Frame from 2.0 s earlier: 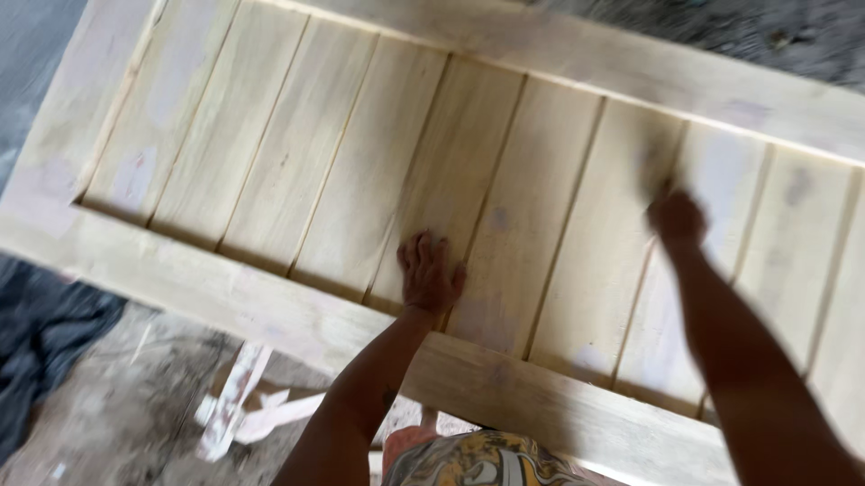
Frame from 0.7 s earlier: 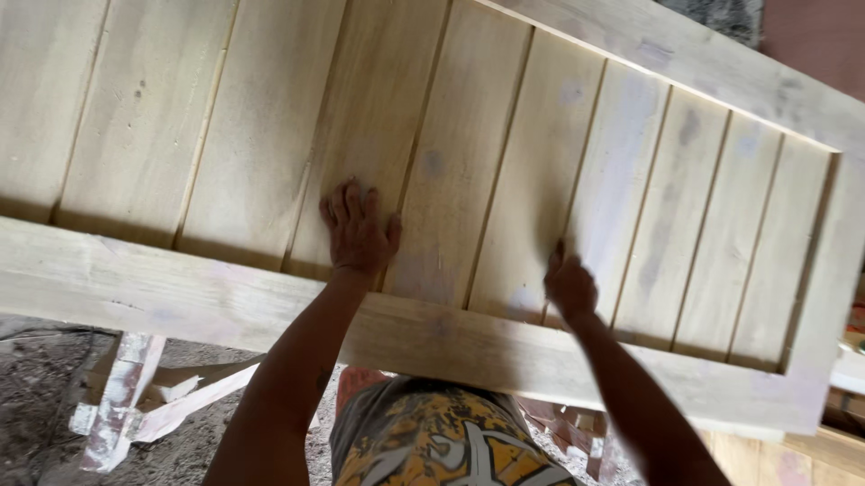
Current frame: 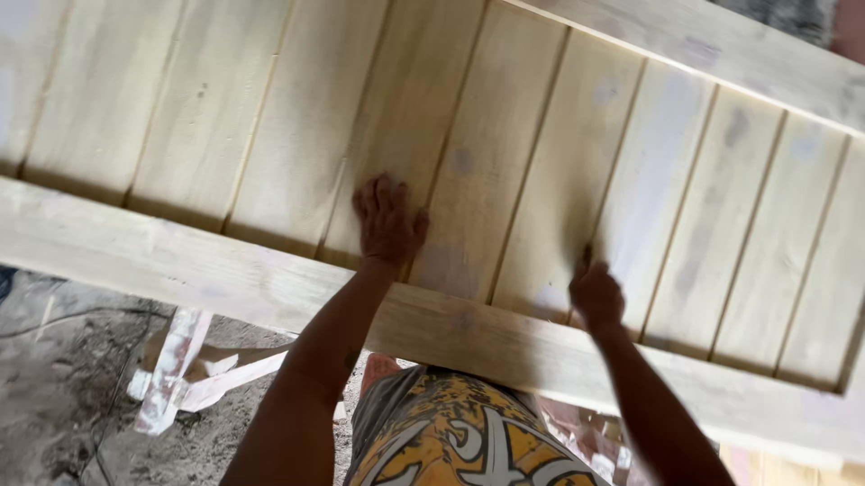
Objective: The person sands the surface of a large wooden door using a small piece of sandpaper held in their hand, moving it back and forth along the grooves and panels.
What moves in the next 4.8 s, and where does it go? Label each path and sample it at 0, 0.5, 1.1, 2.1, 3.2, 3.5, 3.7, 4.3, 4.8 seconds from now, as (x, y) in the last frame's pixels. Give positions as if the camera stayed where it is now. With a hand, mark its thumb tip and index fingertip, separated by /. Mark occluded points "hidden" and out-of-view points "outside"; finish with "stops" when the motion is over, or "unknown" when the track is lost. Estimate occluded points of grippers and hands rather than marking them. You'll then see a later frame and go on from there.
small folded piece of sandpaper: (587, 255) (629, 84) (588, 240) (597, 191) (631, 78) (593, 202) (577, 276) (625, 142) (620, 153)
right hand: (581, 256)/(597, 274) (630, 78)/(636, 105) (584, 243)/(599, 258) (597, 196)/(605, 213) (621, 94)/(630, 117) (593, 207)/(605, 219) (573, 277)/(585, 262) (621, 142)/(635, 158) (612, 164)/(630, 172)

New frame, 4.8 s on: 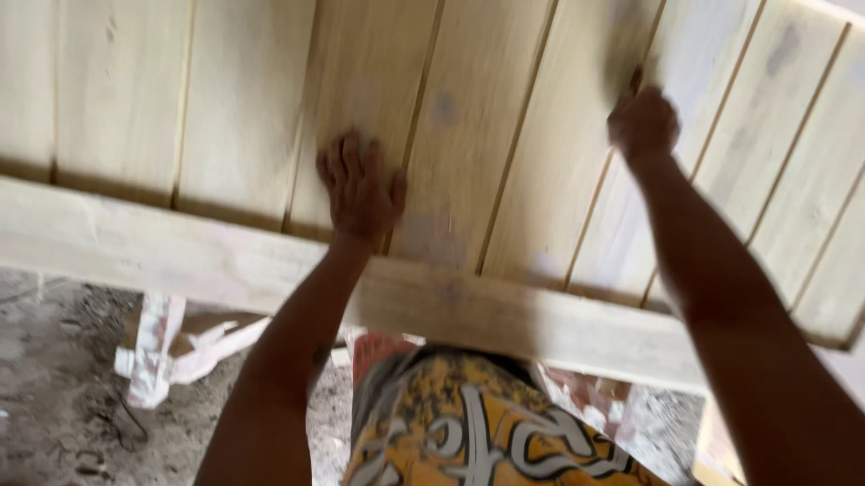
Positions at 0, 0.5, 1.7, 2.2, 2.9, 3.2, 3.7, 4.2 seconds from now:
small folded piece of sandpaper: (635, 81) (596, 179) (590, 181) (626, 65) (501, 319) (502, 305) (488, 197) (510, 47)
left hand: (402, 172)/(375, 145) (397, 173)/(370, 143) (402, 174)/(373, 142) (397, 183)/(368, 154) (511, 339)/(511, 313) (507, 310)/(498, 310) (493, 206)/(481, 200) (517, 55)/(504, 35)
right hand: (625, 96)/(646, 105) (587, 200)/(602, 175) (590, 191)/(602, 174) (624, 83)/(639, 87) (498, 353)/(510, 327) (483, 385)/(516, 326) (636, 282)/(687, 254) (766, 208)/(805, 204)

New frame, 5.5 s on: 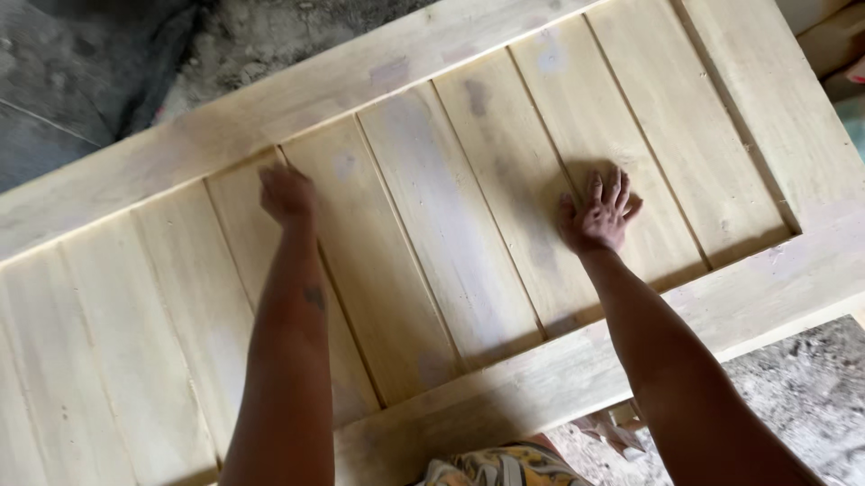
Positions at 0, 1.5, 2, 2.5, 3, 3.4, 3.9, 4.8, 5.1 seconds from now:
small folded piece of sandpaper: (281, 161) (304, 241) (315, 276) (288, 206) (343, 331) (295, 214) (334, 334) (324, 315) (318, 292)
left hand: (270, 168)/(259, 173) (314, 246)/(302, 244) (325, 276)/(311, 274) (298, 216)/(291, 218) (350, 335)/(340, 330) (301, 223)/(292, 224) (343, 330)/(331, 328) (332, 316)/(325, 317) (326, 298)/(317, 295)

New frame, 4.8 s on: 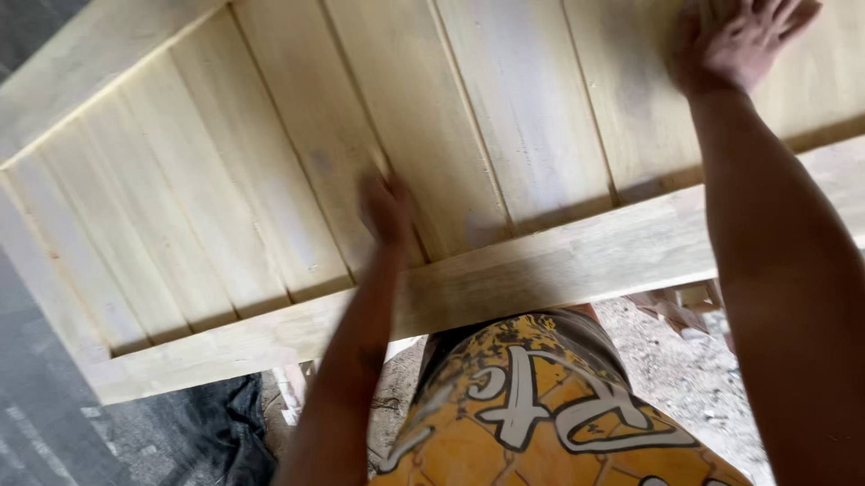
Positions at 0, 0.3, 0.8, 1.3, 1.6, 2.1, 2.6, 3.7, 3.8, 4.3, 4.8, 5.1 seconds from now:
small folded piece of sandpaper: (381, 165) (374, 139) (363, 99) (345, 71) outside (368, 117) (351, 74) (398, 197) (390, 190) (315, 11) (366, 119) outside
left hand: (388, 167)/(382, 167) (382, 146)/(373, 143) (370, 112)/(361, 112) (356, 79)/(347, 76) (341, 23)/(330, 28) (382, 132)/(367, 122) (364, 86)/(352, 82) (400, 206)/(390, 195) (394, 186)/(381, 177) (332, 22)/(313, 18) (377, 127)/(357, 120) outside

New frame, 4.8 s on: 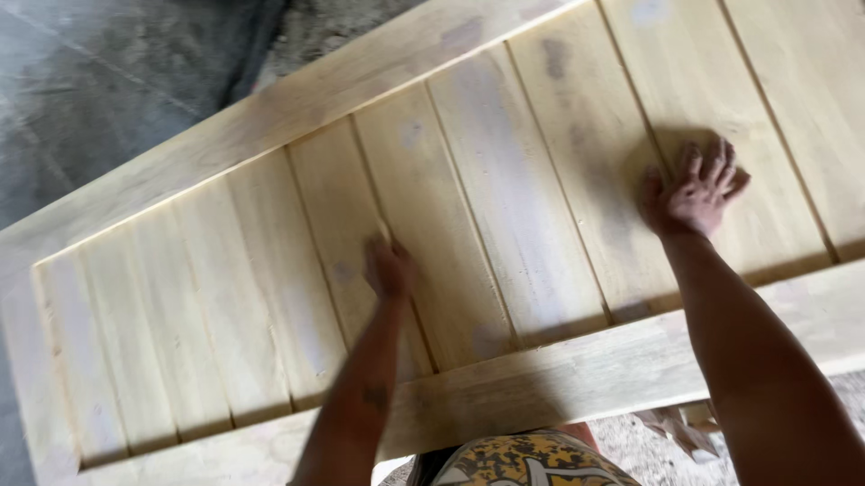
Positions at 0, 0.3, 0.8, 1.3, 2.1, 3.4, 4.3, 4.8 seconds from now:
small folded piece of sandpaper: (385, 235) (350, 131) (405, 293) (358, 153) (351, 121) (415, 316) (411, 311) (351, 122)
left hand: (394, 242)/(377, 235) (360, 140)/(346, 136) (413, 291)/(404, 284) (371, 162)/(362, 169) (361, 139)/(355, 143) (425, 315)/(410, 303) (412, 311)/(404, 299) (360, 139)/(356, 140)

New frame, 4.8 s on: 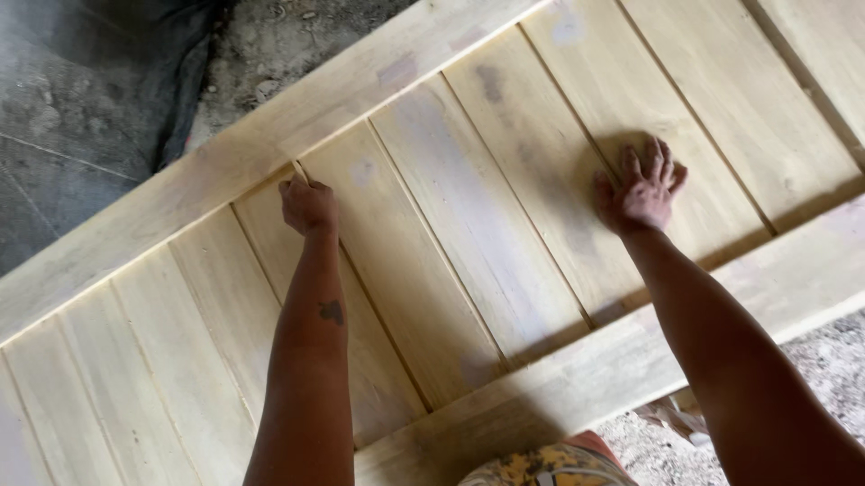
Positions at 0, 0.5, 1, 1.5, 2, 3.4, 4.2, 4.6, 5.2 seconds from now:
small folded piece of sandpaper: (300, 174) (380, 336) (364, 306) (347, 277) (350, 283) (320, 218) (353, 274) (302, 199) (330, 243)
left hand: (312, 189)/(308, 191) (388, 332)/(368, 325) (310, 237)/(293, 229) (358, 283)/(344, 275) (362, 281)/(341, 275) (328, 222)/(311, 217) (359, 285)/(346, 279) (320, 214)/(298, 213) (346, 260)/(333, 253)

